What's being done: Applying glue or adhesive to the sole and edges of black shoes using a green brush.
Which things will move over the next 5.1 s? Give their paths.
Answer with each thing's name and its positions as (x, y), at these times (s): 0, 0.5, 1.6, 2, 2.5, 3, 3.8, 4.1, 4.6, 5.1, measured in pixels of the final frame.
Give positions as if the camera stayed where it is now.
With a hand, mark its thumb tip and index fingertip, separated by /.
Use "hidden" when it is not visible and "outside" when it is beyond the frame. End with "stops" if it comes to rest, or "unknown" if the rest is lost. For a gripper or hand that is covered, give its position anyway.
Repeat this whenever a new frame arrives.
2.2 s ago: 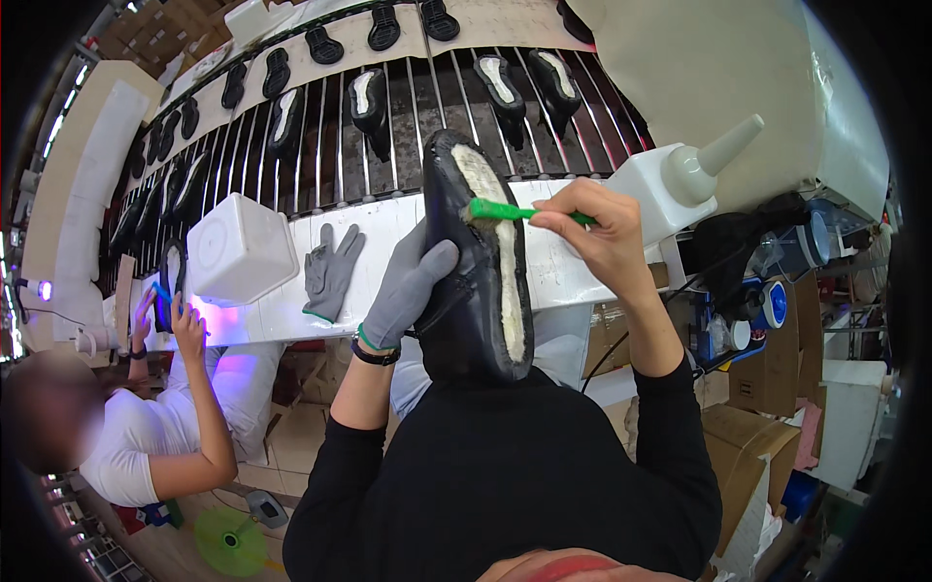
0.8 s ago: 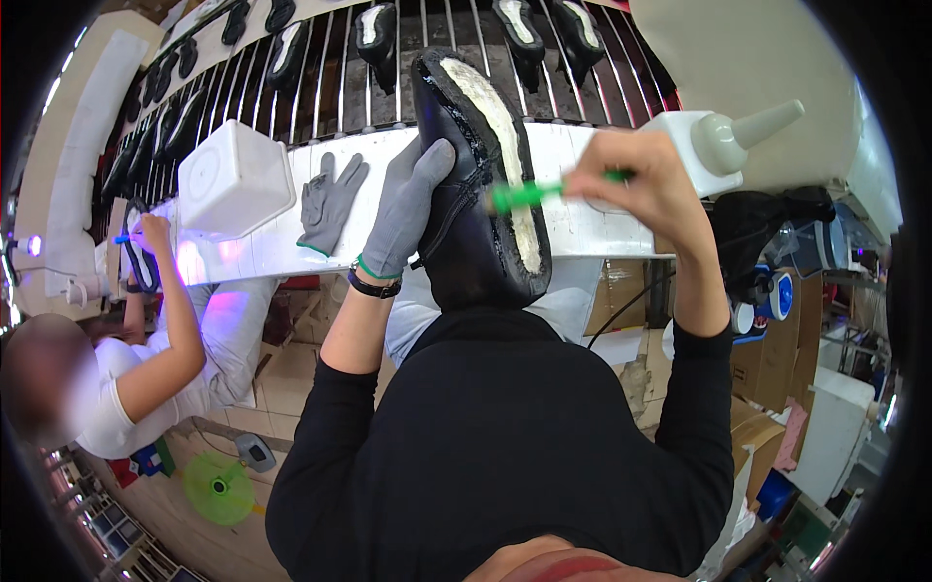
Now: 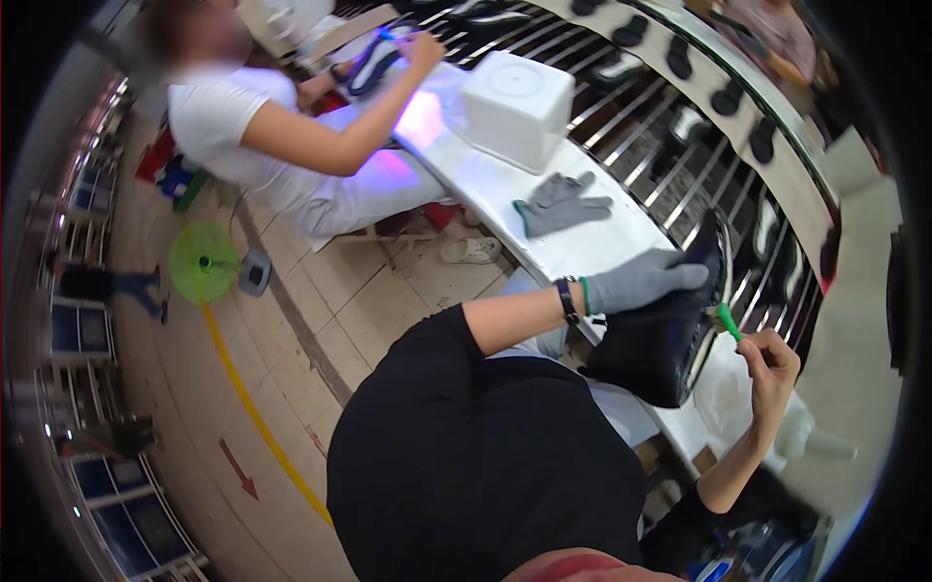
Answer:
black ankle boot: (670, 323) (663, 320) (670, 311) (661, 319) (627, 351) (628, 346) (632, 273) (644, 271) (637, 287) (636, 301)
green toothbrush: (737, 335) (740, 253) (719, 347) (709, 378) (703, 362) (691, 331) (748, 267) (736, 252) (707, 299) (722, 274)
left hand: (701, 274)/(696, 284) (696, 267)/(686, 277) (685, 263)/(685, 277) (686, 269)/(683, 294) (682, 318)/(691, 339) (654, 406)/(691, 396) (649, 213)/(662, 231) (648, 215)/(664, 238) (650, 229)/(663, 254) (648, 244)/(659, 270)
right hand: (741, 343)/(744, 347) (749, 260)/(751, 278) (724, 350)/(726, 355) (709, 384)/(717, 383) (705, 375)/(715, 364) (695, 342)/(704, 327) (756, 276)/(752, 284) (744, 261)/(742, 267) (711, 303)/(715, 312) (728, 279)/(727, 284)

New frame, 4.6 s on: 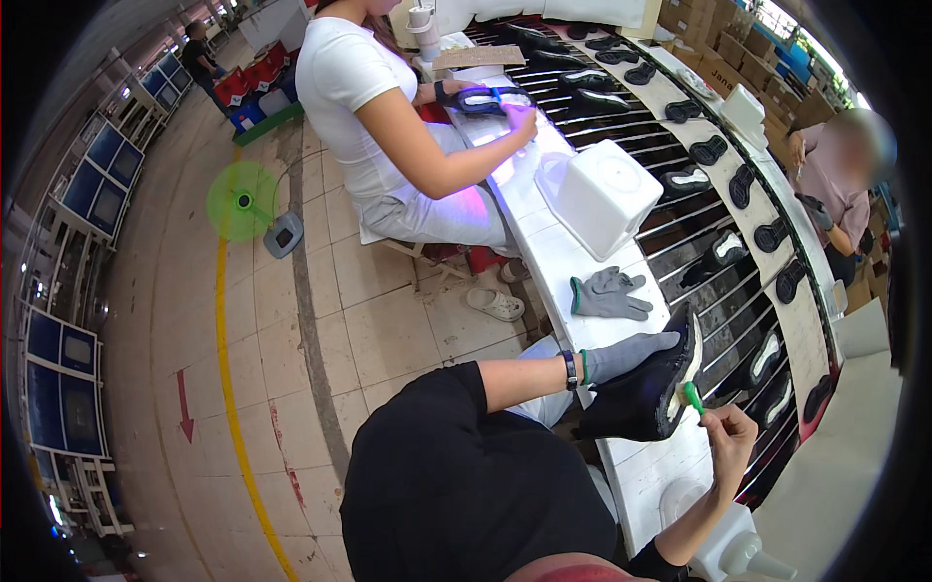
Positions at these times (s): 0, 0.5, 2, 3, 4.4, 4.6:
black ankle boot: (648, 384) (645, 397) (708, 409) (696, 424) (677, 467) (682, 447)
green toothbrush: (702, 410) (719, 394) (715, 435) (699, 453) (677, 477) (720, 456)
left hand: (676, 340)/(678, 364) (670, 351)/(669, 377) (702, 360)/(699, 363) (698, 383)/(687, 388) (659, 440)/(660, 461) (678, 407)/(678, 426)
right hand: (704, 415)/(705, 423) (724, 399)/(721, 404) (713, 441)/(717, 437) (699, 464)/(703, 459) (678, 487)/(683, 472) (718, 467)/(719, 458)

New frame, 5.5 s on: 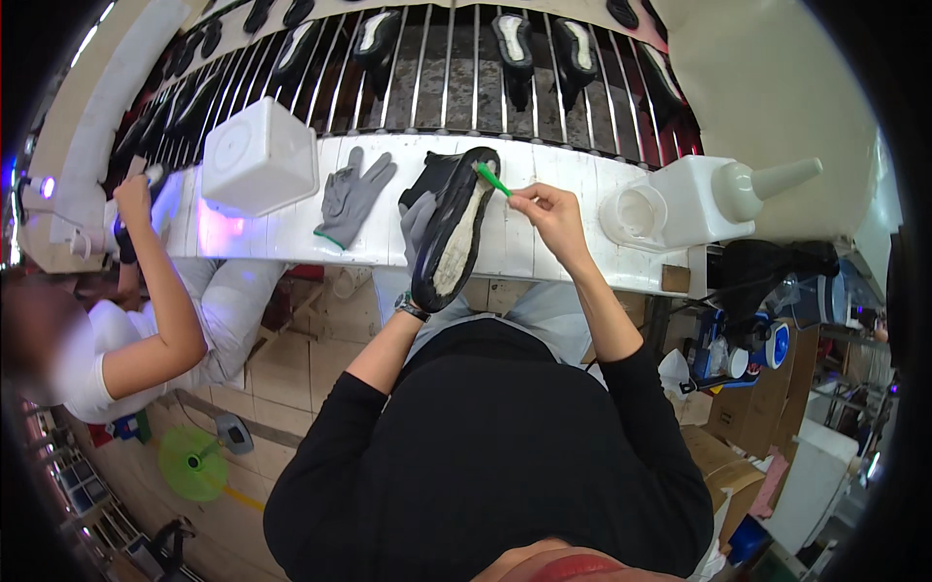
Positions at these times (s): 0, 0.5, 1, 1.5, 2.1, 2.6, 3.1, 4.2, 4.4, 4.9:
black ankle boot: (453, 221) (452, 214) (475, 173) (479, 197) (423, 148) (419, 44) (425, 38) stops
green toothbrush: (505, 191) (491, 219) (563, 224) (568, 229) (565, 221) (571, 224) (562, 180) (541, 148) (531, 152) (511, 144)
left hand: (456, 241)/(433, 212) (463, 242)/(442, 203) (454, 175)/(441, 151) (476, 267)/(438, 191) (428, 203)/(416, 154) (418, 87)/(378, 72) (524, 207)/(530, 188) (542, 221)/(538, 218) (539, 217)/(532, 210) (524, 206)/(518, 178)
right hand: (511, 202)/(511, 201) (491, 234)/(492, 223) (561, 232)/(557, 221) (577, 214)/(561, 221) (569, 225)/(561, 226) (575, 232)/(568, 221) (561, 181)/(563, 195) (551, 166)/(546, 143) (540, 169)/(536, 142) (522, 157)/(526, 155)

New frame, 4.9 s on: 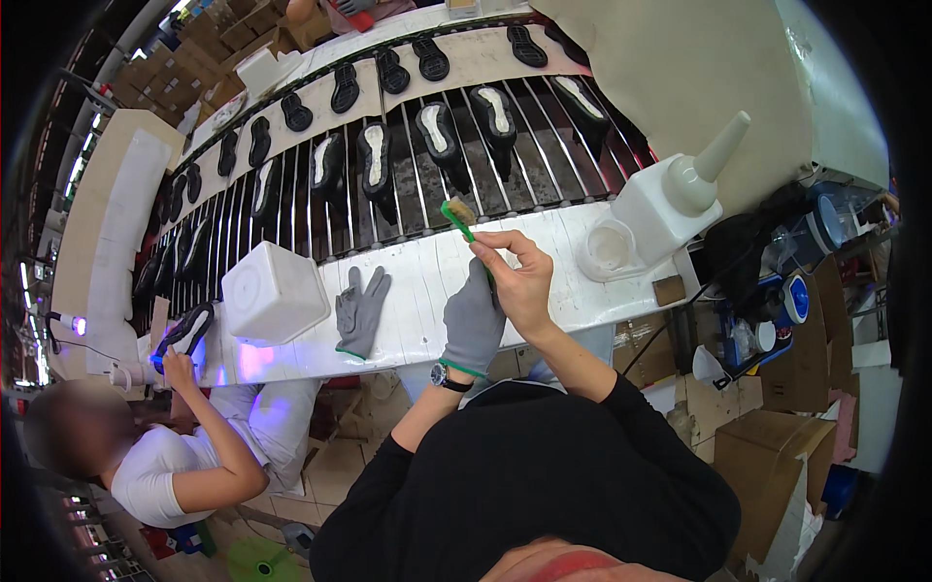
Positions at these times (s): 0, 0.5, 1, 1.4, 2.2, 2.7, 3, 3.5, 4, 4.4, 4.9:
green toothbrush: (470, 237) (481, 235) (484, 235) (492, 238) (473, 237) (472, 267) (482, 275) (485, 282) (502, 284) stops
left hand: (500, 285)/(488, 262) (500, 282)/(484, 258) (506, 285)/(501, 278) (511, 284)/(504, 284) (500, 278)/(496, 275) (494, 294)/(506, 300) (497, 304)/(504, 313) (498, 302)/(508, 308) (510, 311)/(516, 315) stops
right hand: (480, 247)/(483, 244) (489, 235)/(490, 237) (493, 226)/(487, 230) (504, 227)/(494, 232) (482, 248)/(476, 249) (472, 249)/(461, 247) (488, 266)/(491, 271) (506, 274)/(521, 284) (505, 265)/(484, 282) (509, 273)/(487, 279) (510, 279)/(492, 278)

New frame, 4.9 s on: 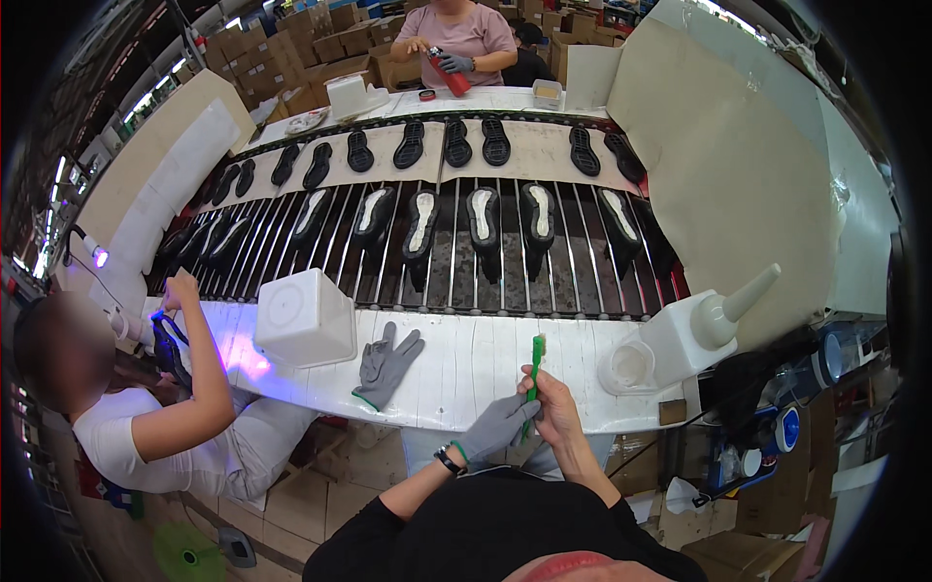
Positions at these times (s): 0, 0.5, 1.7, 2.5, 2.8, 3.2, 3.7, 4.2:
green toothbrush: (533, 383) (596, 383) (548, 359) (488, 355) (500, 358) (502, 360) (497, 366) (493, 366)
left hand: (532, 403)/(535, 413) (103, 82)/(101, 73) (550, 387)/(536, 349) (539, 383)/(544, 371) (536, 384)/(542, 374) (530, 385)/(535, 375) (533, 379)/(540, 371) (530, 376)/(536, 371)
right hand: (540, 375)/(522, 369) (602, 375)/(594, 370) (552, 346)/(541, 350) (482, 347)/(469, 340) (504, 338)/(487, 350) (505, 341)/(483, 349) (499, 349)/(477, 346) (497, 352)/(474, 348)

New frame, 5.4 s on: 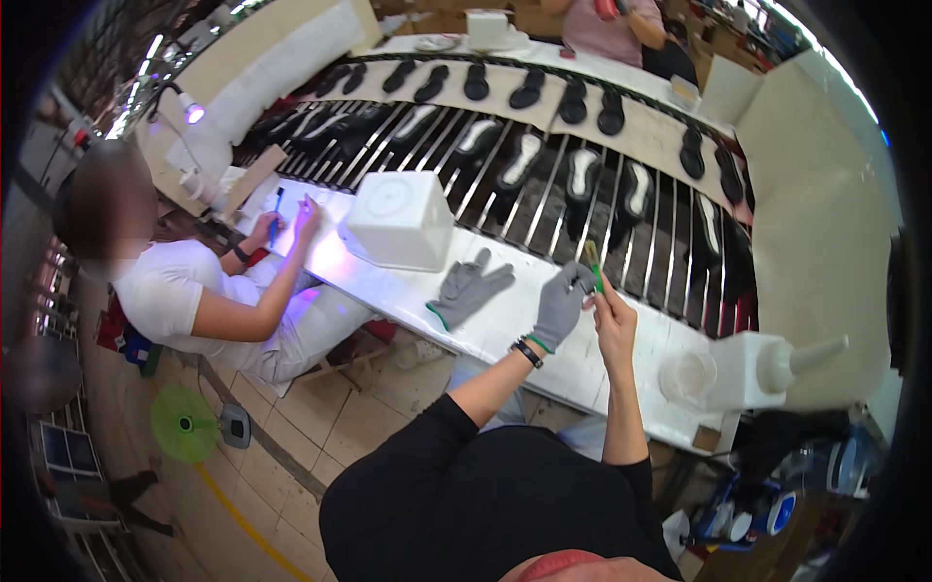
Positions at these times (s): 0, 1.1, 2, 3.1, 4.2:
green toothbrush: (599, 284) (592, 285) (559, 322) (552, 319) (563, 323)
left hand: (588, 279)/(588, 282) (559, 281)/(550, 278) (624, 378)/(637, 361) stops
right hand: (597, 295)/(598, 269) (592, 290)/(583, 280) (549, 304)/(532, 320) (539, 317)/(530, 323) (550, 320)/(536, 325)

